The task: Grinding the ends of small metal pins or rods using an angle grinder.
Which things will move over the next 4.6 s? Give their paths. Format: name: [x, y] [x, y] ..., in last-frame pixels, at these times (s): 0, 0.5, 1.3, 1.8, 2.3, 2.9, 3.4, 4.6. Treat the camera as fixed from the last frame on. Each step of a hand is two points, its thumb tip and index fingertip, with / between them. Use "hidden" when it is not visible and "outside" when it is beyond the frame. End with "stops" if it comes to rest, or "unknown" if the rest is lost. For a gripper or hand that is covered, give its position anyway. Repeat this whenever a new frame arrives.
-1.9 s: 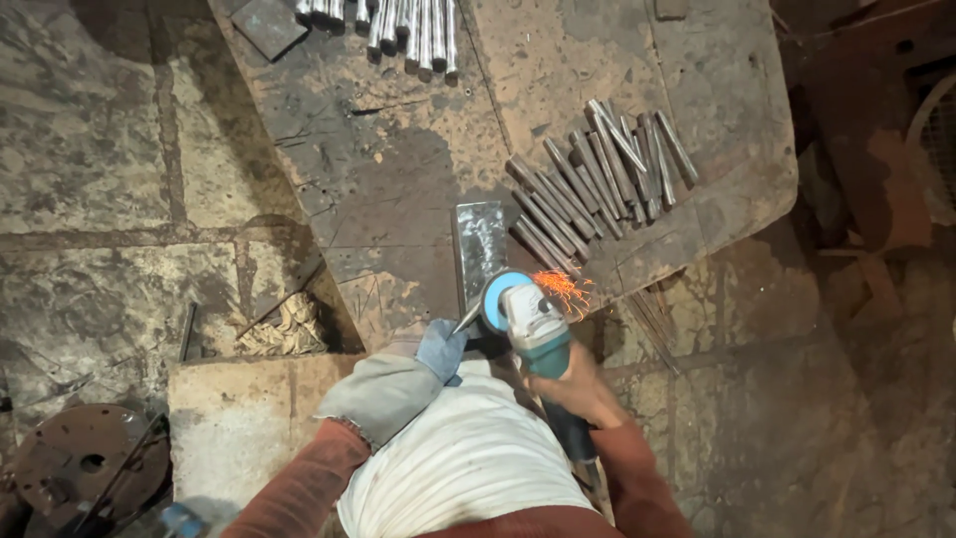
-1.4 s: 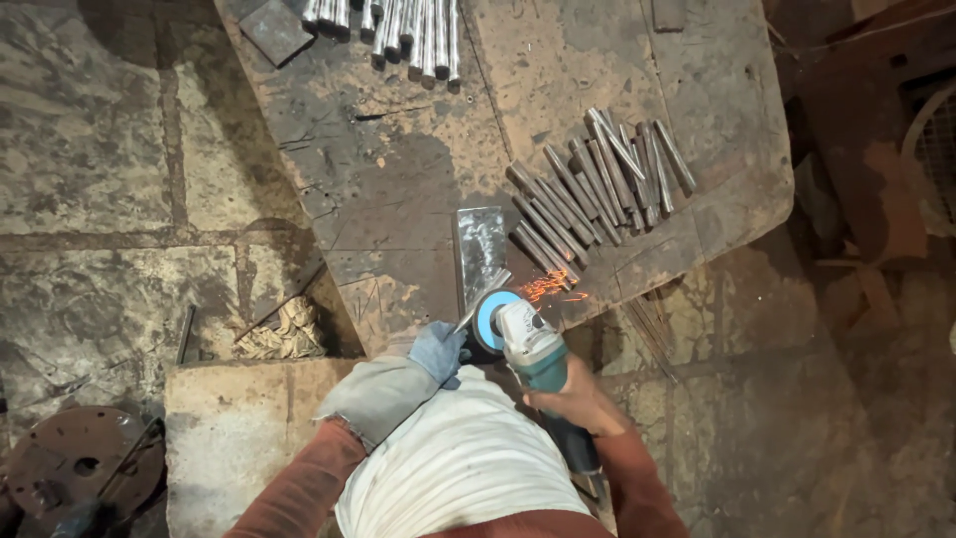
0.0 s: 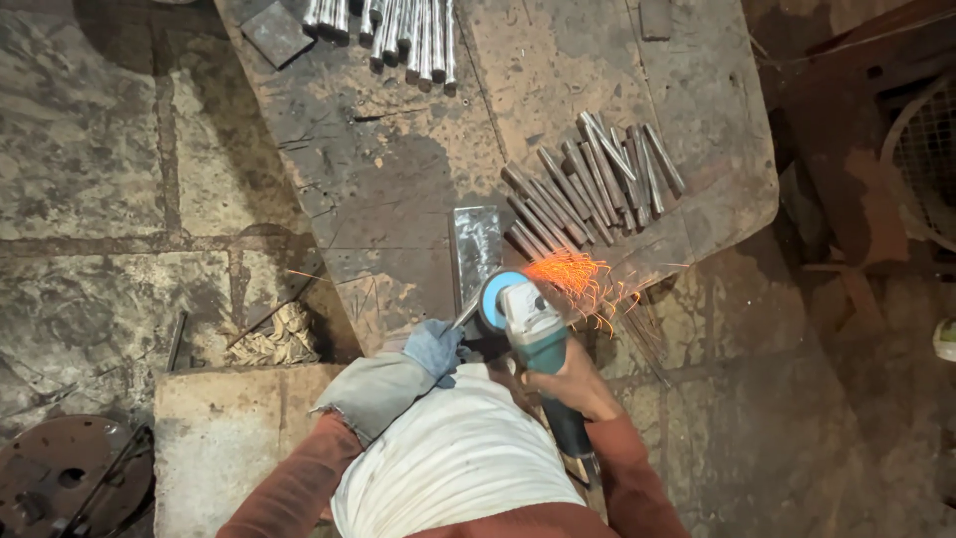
teal angle grinder with blue disc: [538, 338] [556, 346] [549, 328] [550, 342] [535, 335] [532, 335] [541, 340] [526, 329]
short steel rod: [471, 309] [478, 294] [477, 291] [481, 285] [483, 287] [492, 275] [480, 278] [484, 268]
left hand: [459, 331]/[461, 343] [456, 331]/[463, 342] [456, 322]/[461, 336] [458, 313]/[454, 315] [461, 299]/[453, 293] [464, 306]/[460, 297] [462, 291]/[459, 288] [447, 301]/[447, 305]
right hand: [525, 381]/[530, 340] [545, 388]/[549, 357] [538, 369]/[544, 337] [545, 388]/[547, 360] [535, 381]/[535, 336] [535, 379]/[537, 330] [539, 385]/[542, 342] [528, 373]/[533, 324]

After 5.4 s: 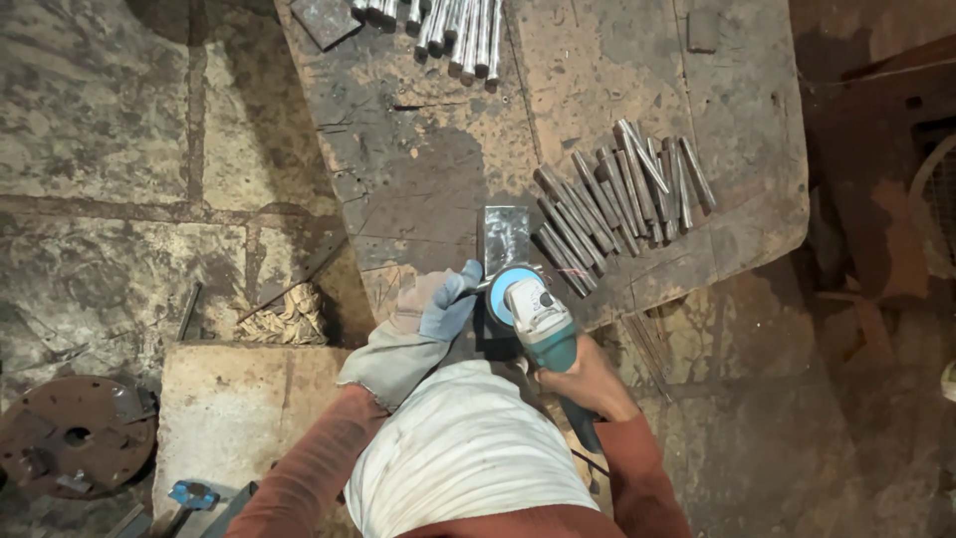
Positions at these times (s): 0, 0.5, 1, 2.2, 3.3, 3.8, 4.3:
left hand: [473, 292]/[464, 291] [473, 288]/[474, 292] [452, 271]/[457, 293] [460, 289]/[460, 278] [466, 277]/[462, 275] [466, 303]/[461, 291] [465, 290]/[463, 282]
right hand: [540, 376]/[544, 343] [535, 372]/[541, 332] [529, 366]/[535, 323] [531, 367]/[541, 320] [541, 388]/[549, 350] [530, 380]/[536, 339] [526, 373]/[532, 330]

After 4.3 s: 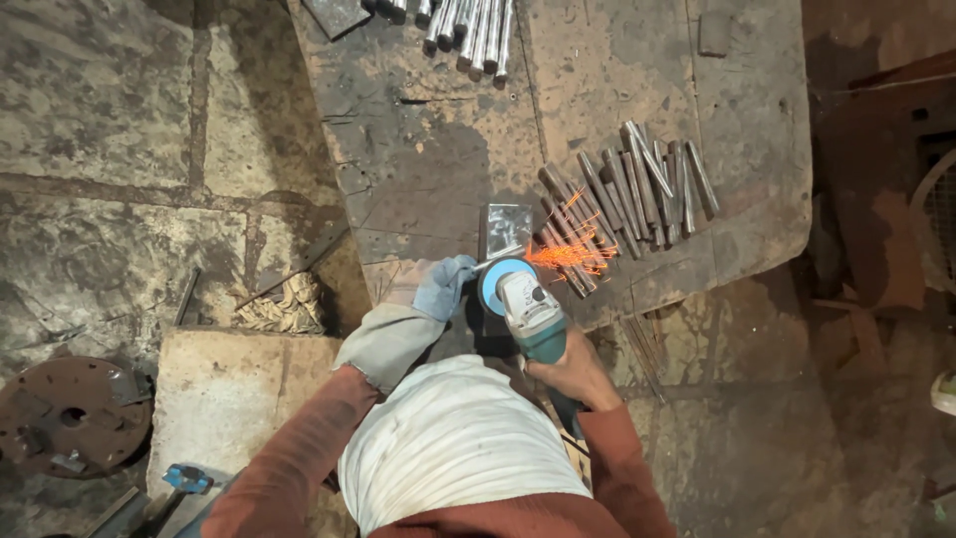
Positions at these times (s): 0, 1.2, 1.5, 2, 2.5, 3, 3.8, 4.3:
teal angle grinder with blue disc: [538, 324] [542, 334] [543, 324] [542, 325] [550, 330] [544, 319] [550, 339] [541, 325]
short steel rod: [496, 259] [493, 275] [489, 268] [486, 260] [488, 274] [478, 272] [479, 264] [478, 274]
right hand: [528, 366]/[536, 323] [533, 378]/[542, 340] [533, 367]/[543, 326] [537, 369]/[547, 342] [538, 372]/[544, 339] [532, 361]/[543, 323] [537, 381]/[545, 346] [526, 366]/[536, 329]

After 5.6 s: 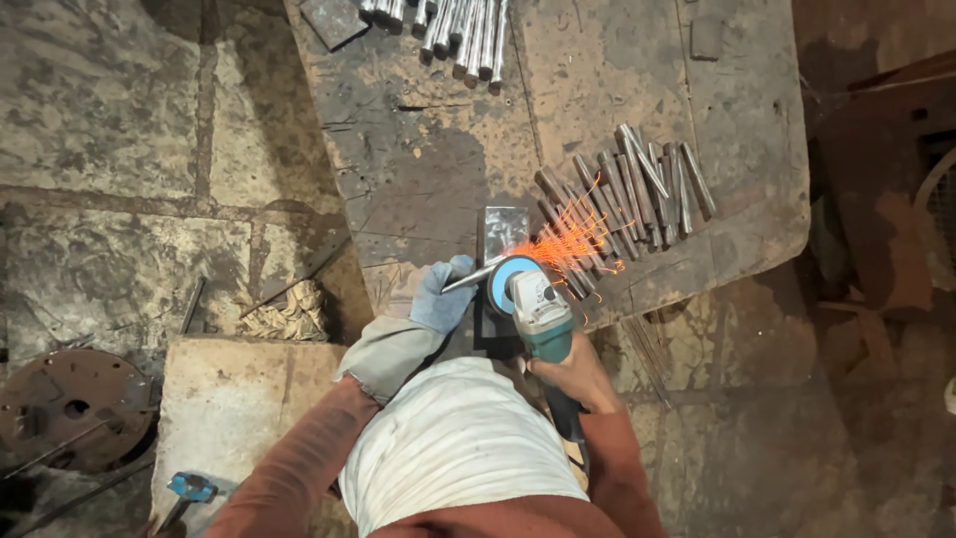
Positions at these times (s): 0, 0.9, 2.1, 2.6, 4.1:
teal angle grinder with blue disc: [544, 323] [544, 306] [562, 354] [562, 356] [566, 299]
short steel rod: [475, 276] [468, 262] [463, 294] [478, 296] [484, 298]
left hand: [476, 283]/[464, 287] [453, 264]/[462, 291] [442, 297]/[444, 295] [465, 306]/[460, 308] [462, 309]/[463, 293]
right hand: [533, 364]/[539, 334] [533, 349]/[542, 325] [545, 395]/[553, 369] [547, 398]/[559, 367] [552, 341]/[571, 317]

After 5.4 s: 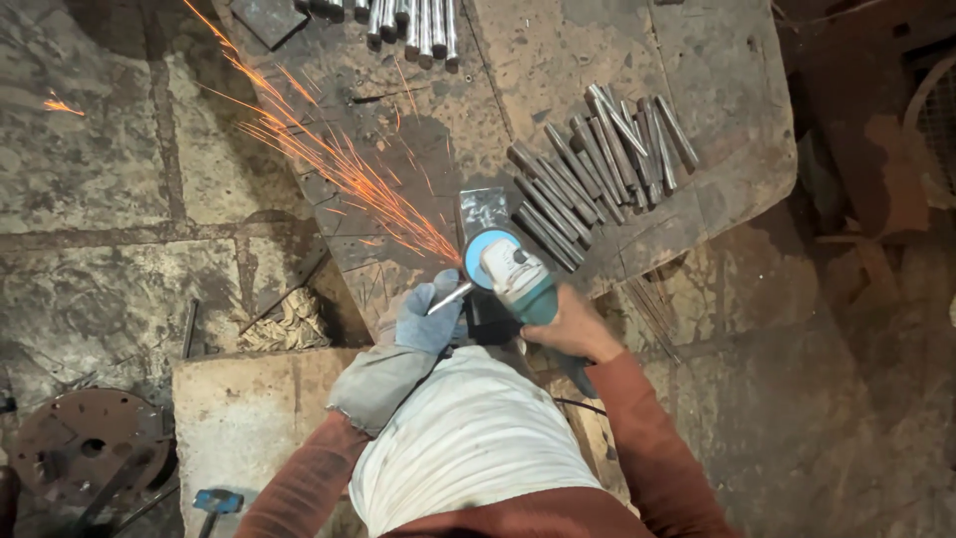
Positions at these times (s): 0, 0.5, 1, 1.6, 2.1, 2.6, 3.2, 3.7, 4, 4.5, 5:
teal angle grinder with blue disc: [529, 290] [528, 288] [533, 282] [533, 291] [535, 292] [532, 289] [551, 273] [577, 286] [560, 282] [541, 275] [534, 278]
short steel rod: [453, 296] [457, 291] [459, 293] [456, 292] [456, 294] [463, 293] [471, 283] [474, 274] [471, 274] [462, 284] [463, 285]
left hand: [457, 297]/[449, 303] [457, 294]/[452, 298] [457, 297]/[452, 295] [457, 300]/[459, 289] [459, 296]/[453, 308] [451, 298]/[456, 295] [444, 292]/[449, 310] [449, 293]/[449, 298] [443, 284]/[450, 312] stops
right hand: [527, 333]/[534, 304] [527, 328]/[533, 291] [530, 324]/[534, 295] [531, 336]/[541, 307] [531, 336]/[542, 300] [533, 333]/[542, 304] [546, 317]/[566, 290] [561, 329]/[566, 301] [551, 327]/[556, 307] [537, 318]/[544, 296] [530, 320]/[539, 294]

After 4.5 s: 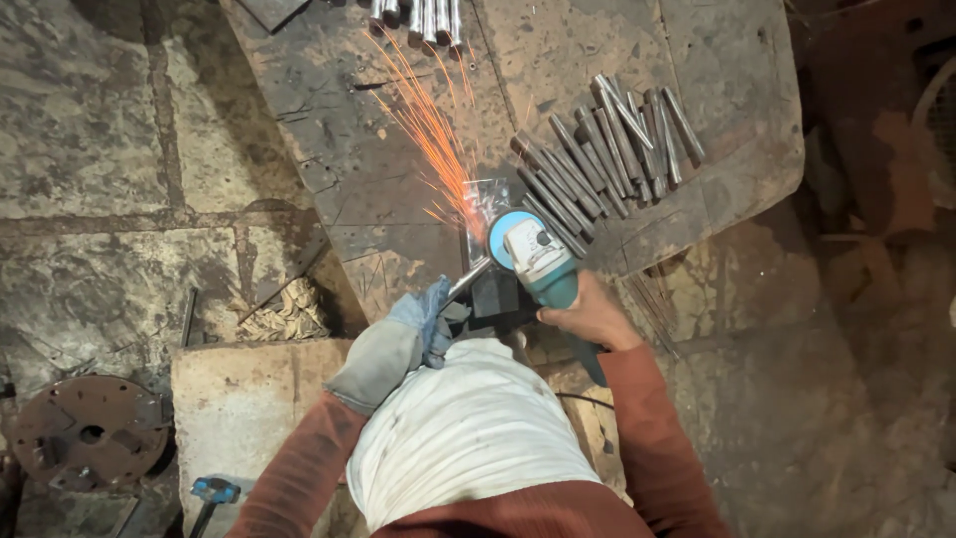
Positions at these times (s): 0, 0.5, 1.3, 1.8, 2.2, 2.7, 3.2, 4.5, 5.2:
teal angle grinder with blue disc: [548, 272] [541, 274] [542, 270] [537, 275] [549, 269] [557, 270] [550, 271] [556, 273] [517, 343]
short steel rod: [468, 279] [469, 280] [468, 279] [463, 283] [470, 280] [471, 279] [470, 281] [473, 273] [443, 300]
left hand: [450, 279]/[459, 309] [451, 279]/[459, 310] [452, 295]/[448, 300] [458, 296]/[450, 302] [458, 298]/[451, 305] [458, 297]/[452, 311] [458, 295]/[455, 315] [441, 290]/[439, 306] [437, 310]/[437, 314]
right hand: [542, 315]/[550, 293] [536, 317]/[545, 291] [538, 315]/[550, 288] [533, 322]/[542, 290] [540, 315]/[550, 297] [545, 318]/[554, 295] [542, 319]/[551, 293] [546, 318]/[557, 295] [505, 384]/[509, 339]

